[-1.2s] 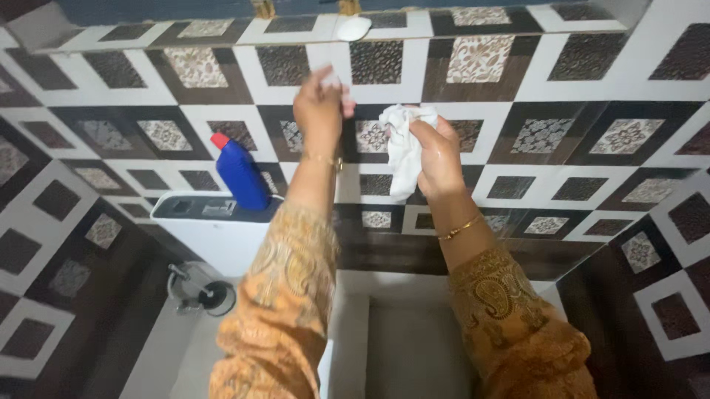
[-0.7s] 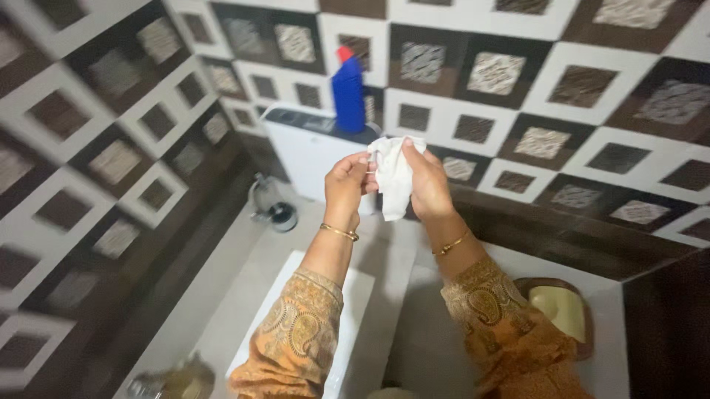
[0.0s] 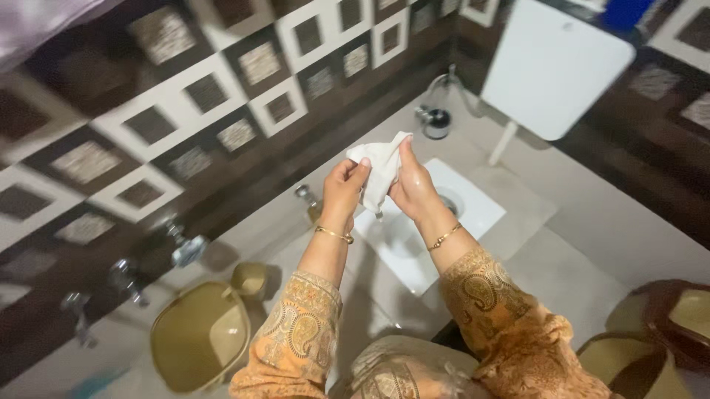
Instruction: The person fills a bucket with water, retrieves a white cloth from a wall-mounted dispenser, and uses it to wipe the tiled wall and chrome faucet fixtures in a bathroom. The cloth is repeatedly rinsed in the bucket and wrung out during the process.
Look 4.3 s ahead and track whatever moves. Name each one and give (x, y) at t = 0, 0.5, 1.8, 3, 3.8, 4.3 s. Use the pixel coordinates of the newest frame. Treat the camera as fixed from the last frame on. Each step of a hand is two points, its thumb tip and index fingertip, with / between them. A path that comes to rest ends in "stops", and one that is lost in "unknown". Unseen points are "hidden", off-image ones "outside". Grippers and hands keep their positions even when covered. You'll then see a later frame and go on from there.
white cloth: (378, 168) (324, 188) (267, 217) (250, 212) (243, 229) (252, 218)
left hand: (367, 163)/(368, 168) (303, 188)/(305, 187) (256, 235)/(258, 232) (243, 246)/(246, 241) (245, 247)/(244, 242) (249, 248)/(246, 243)
right hand: (408, 139)/(373, 147) (339, 146)/(308, 167) (269, 201)/(265, 192) (256, 223)/(246, 214) (253, 241)/(242, 224) (257, 227)/(247, 216)

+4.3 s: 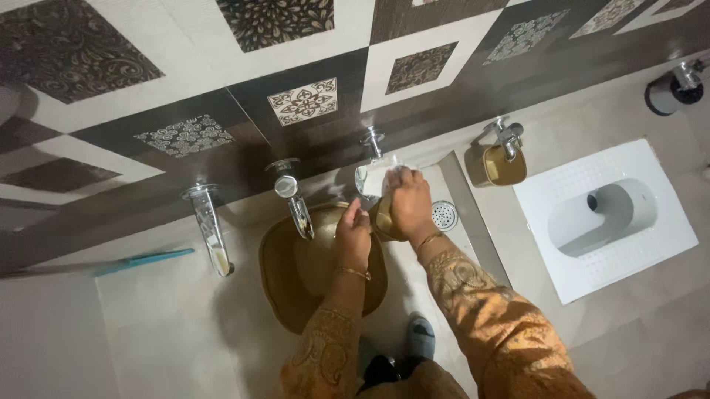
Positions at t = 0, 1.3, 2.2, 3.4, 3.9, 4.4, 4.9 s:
white cloth: (393, 178) (369, 179) (380, 190) (388, 145) (385, 144) (373, 151) (375, 150)
left hand: (366, 213)/(359, 200) (365, 209)/(355, 193) (365, 215)/(358, 201) (362, 210)/(359, 201) (363, 207)/(361, 197) (357, 190)/(361, 179) (360, 161)/(361, 153)
right hand: (395, 196)/(388, 172) (372, 202)/(356, 179) (398, 186)/(389, 169) (369, 161)/(390, 147) (382, 159)/(387, 140) (366, 179)/(359, 158) (368, 162)/(384, 146)

